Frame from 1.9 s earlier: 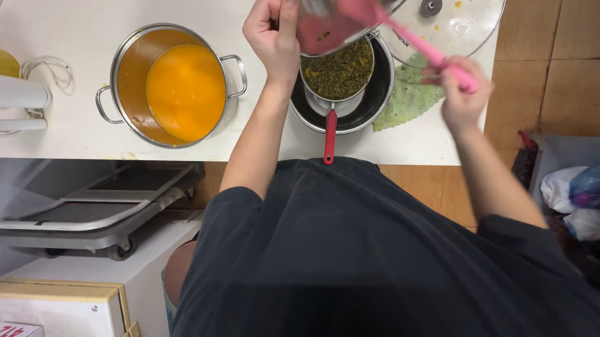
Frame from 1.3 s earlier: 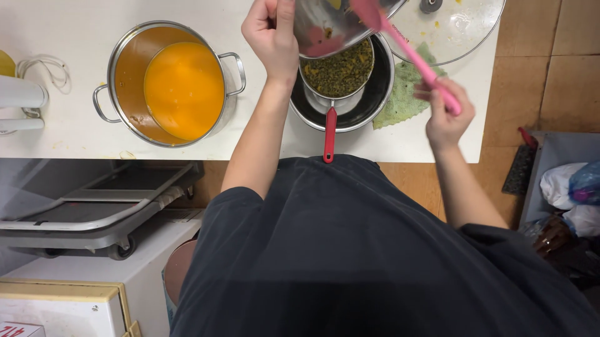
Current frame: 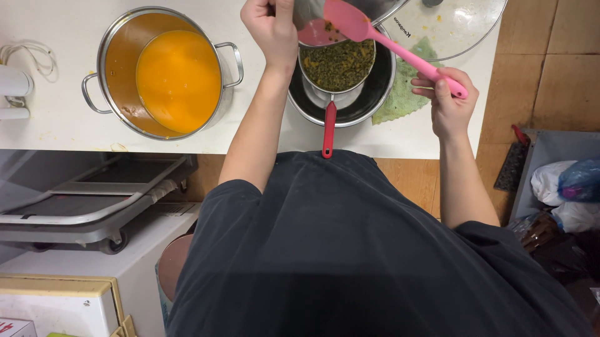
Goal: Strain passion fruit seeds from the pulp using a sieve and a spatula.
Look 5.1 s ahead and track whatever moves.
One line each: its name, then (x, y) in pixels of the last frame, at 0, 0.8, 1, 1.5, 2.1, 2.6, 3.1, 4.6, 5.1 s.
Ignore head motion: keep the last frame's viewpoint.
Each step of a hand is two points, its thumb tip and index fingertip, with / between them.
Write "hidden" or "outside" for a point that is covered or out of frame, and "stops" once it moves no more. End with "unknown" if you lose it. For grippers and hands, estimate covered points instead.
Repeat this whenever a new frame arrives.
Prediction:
empty steel mixing bowl: (339, 9) (331, 10) (326, 11) (326, 8) (278, 6) (141, 27) (83, 7) outside outside
pink silicone spatula: (394, 48) (407, 60) (400, 52) (399, 69) (451, 62) (441, 34) (400, 55) (427, 133) (442, 117)
red-handled mesh sieve: (337, 66) (337, 66) (337, 66) (337, 66) (337, 66) (337, 66) (337, 66) (337, 66) (351, 51)
left hand: outside/(281, 14) outside/(274, 12) outside/(273, 13) outside/(267, 11) (199, 4)/outside (61, 87)/(90, 55) (10, 40)/(46, 21) (341, 125)/(351, 140) (326, 120)/(324, 138)
right hand: (442, 80)/(437, 70) (456, 88)/(454, 82) (448, 81)/(447, 73) (446, 88)/(443, 85) (529, 87)/(513, 84) (512, 71)/(489, 74) (452, 118)/(432, 116) (463, 170)/(455, 168) (483, 148)/(473, 147)

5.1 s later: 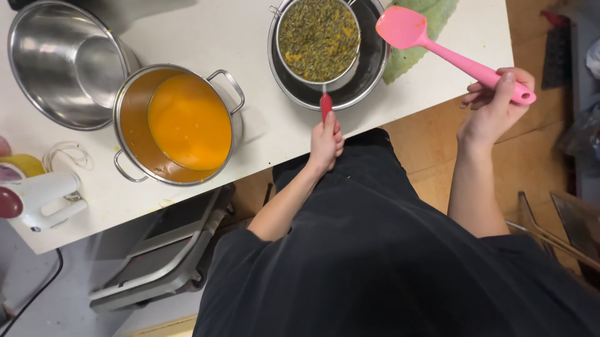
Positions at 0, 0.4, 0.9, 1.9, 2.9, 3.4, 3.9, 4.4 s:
pink silicone spatula: (452, 58) (455, 41) (444, 39) (428, 43) (357, 18) (369, 50) (394, 15) (375, 28)
red-handled mesh sieve: (319, 42) (292, 48) (318, 63) (326, 52) (318, 58) (318, 43) (307, 38) (320, 37)
left hand: (329, 112)/(334, 130) (275, 123)/(269, 133) (285, 118)/(271, 118) (311, 108)/(309, 130) (287, 98)/(286, 123) (289, 89)/(286, 116) (283, 82)/(284, 108) (284, 80)/(282, 107)
right hand: (514, 73)/(502, 76) (521, 62)/(508, 64) (516, 59)/(502, 60) (467, 79)/(452, 54) (426, 21)/(408, 21) (418, 53)/(407, 48) (423, 38)/(417, 27) (421, 34)/(413, 29)

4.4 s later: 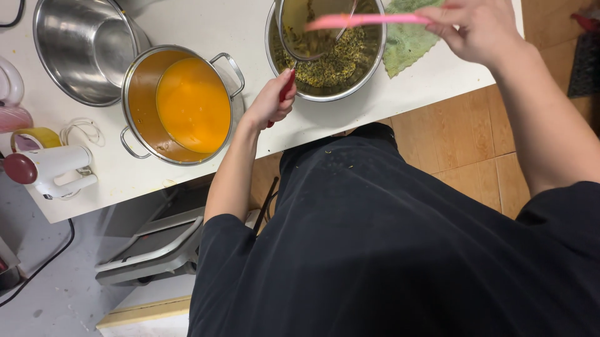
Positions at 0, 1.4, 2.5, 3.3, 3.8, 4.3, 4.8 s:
pink silicone spatula: (380, 19) (375, 52) (377, 51) (377, 2) (360, 35) (378, 19) (379, 13)
red-handled mesh sieve: (315, 23) (314, 11) (305, 4) (306, 3) outside outside (319, 4)
left hand: (286, 69)/(283, 96) (288, 60)/(285, 88) (284, 52)/(283, 80) (282, 52)/(282, 83) (288, 50)/(287, 80) (285, 54)/(283, 82) (289, 59)/(284, 85)
right hand: (427, 26)/(419, 20) (425, 61)/(415, 51) (413, 76)/(412, 60) (435, 22)/(427, 11) (406, 61)/(390, 43) (420, 31)/(412, 20) (427, 32)/(421, 19)

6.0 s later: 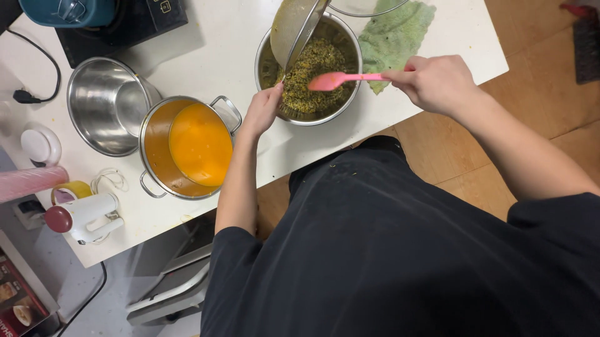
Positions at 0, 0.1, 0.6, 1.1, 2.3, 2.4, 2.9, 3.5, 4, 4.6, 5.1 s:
pink silicone spatula: (359, 78) (352, 68) (349, 71) (369, 81) (341, 84) (340, 85) (356, 75) (358, 37) (340, 64) (367, 78) (367, 87)
red-handled mesh sieve: (297, 30) (298, 31) (295, 31) (303, 33) (314, 31) (312, 31) (270, 33) (290, 43) (288, 46) (275, 41) (273, 42)
left hand: (280, 84)/(275, 106) (280, 85)/(277, 107) (281, 84)/(281, 107) (286, 88)/(282, 109) (300, 85)/(297, 106) (299, 85)/(297, 105) (272, 85)/(280, 107) (277, 93)/(283, 118) (277, 95)/(284, 119) (271, 91)/(278, 116) (270, 91)/(278, 115)
right hand: (395, 83)/(384, 76) (396, 81)/(385, 71) (388, 97)/(379, 86) (406, 91)/(396, 83) (375, 96)/(367, 89) (375, 98)/(366, 89) (394, 99)/(384, 89) (404, 60)/(401, 53) (385, 82)/(376, 71) (403, 108)/(401, 94) (402, 110)/(398, 99)

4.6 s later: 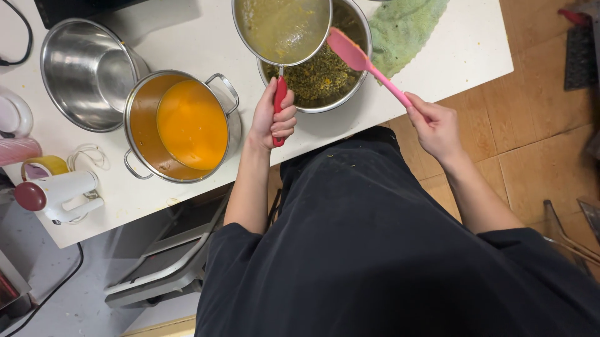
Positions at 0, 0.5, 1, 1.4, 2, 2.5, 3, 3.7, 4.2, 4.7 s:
pink silicone spatula: (375, 73) (373, 82) (356, 91) (368, 81) (377, 80) (371, 88) (367, 71) (366, 43) (393, 42) (412, 41)
red-handled mesh sieve: (281, 24) (279, 26) (294, 29) (279, 24) (283, 25) (283, 27) (289, 31) (309, 34) (301, 39) (309, 43)
left hand: (273, 79)/(280, 106) (272, 79)/(280, 105) (285, 81)/(292, 108) (272, 80)/(279, 106) (277, 79)/(286, 107) (276, 77)/(282, 104) (282, 82)/(292, 109) (293, 88)/(298, 116) (292, 95)/(297, 121) (294, 102)/(286, 110)
right hand: (409, 108)/(408, 93) (408, 109)/(405, 97) (394, 112)/(388, 102) (407, 108)/(402, 97) (415, 106)/(412, 94) (408, 111)/(402, 101) (405, 92)/(398, 82) (414, 68)/(409, 55) (449, 80)/(442, 67) (460, 84)/(458, 71)

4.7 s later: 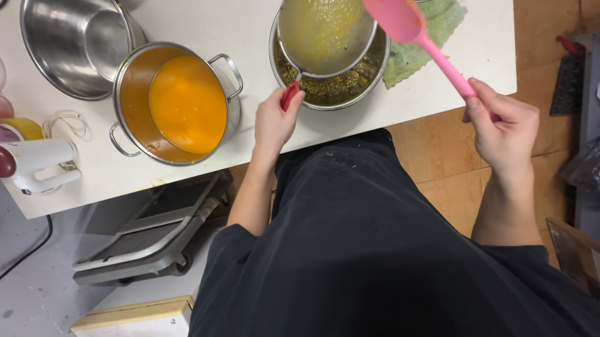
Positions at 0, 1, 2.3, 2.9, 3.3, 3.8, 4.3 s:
pink silicone spatula: (431, 49) (403, 73) (443, 25) (440, 21) (437, 36) (468, 20) (458, 30)
red-handled mesh sieve: (325, 34) (317, 21) (342, 20) (340, 20) (338, 19) (344, 21) (340, 24)
left hand: (302, 93)/(292, 100) (295, 62)/(281, 68) (292, 69)/(290, 63) (290, 69)/(288, 63) stops
right hand: (472, 99)/(472, 85) (451, 100)/(448, 91) (463, 52)/(456, 37) (465, 58)/(465, 41) (463, 77)/(465, 62) (498, 57)/(498, 41) (496, 71)/(497, 56)

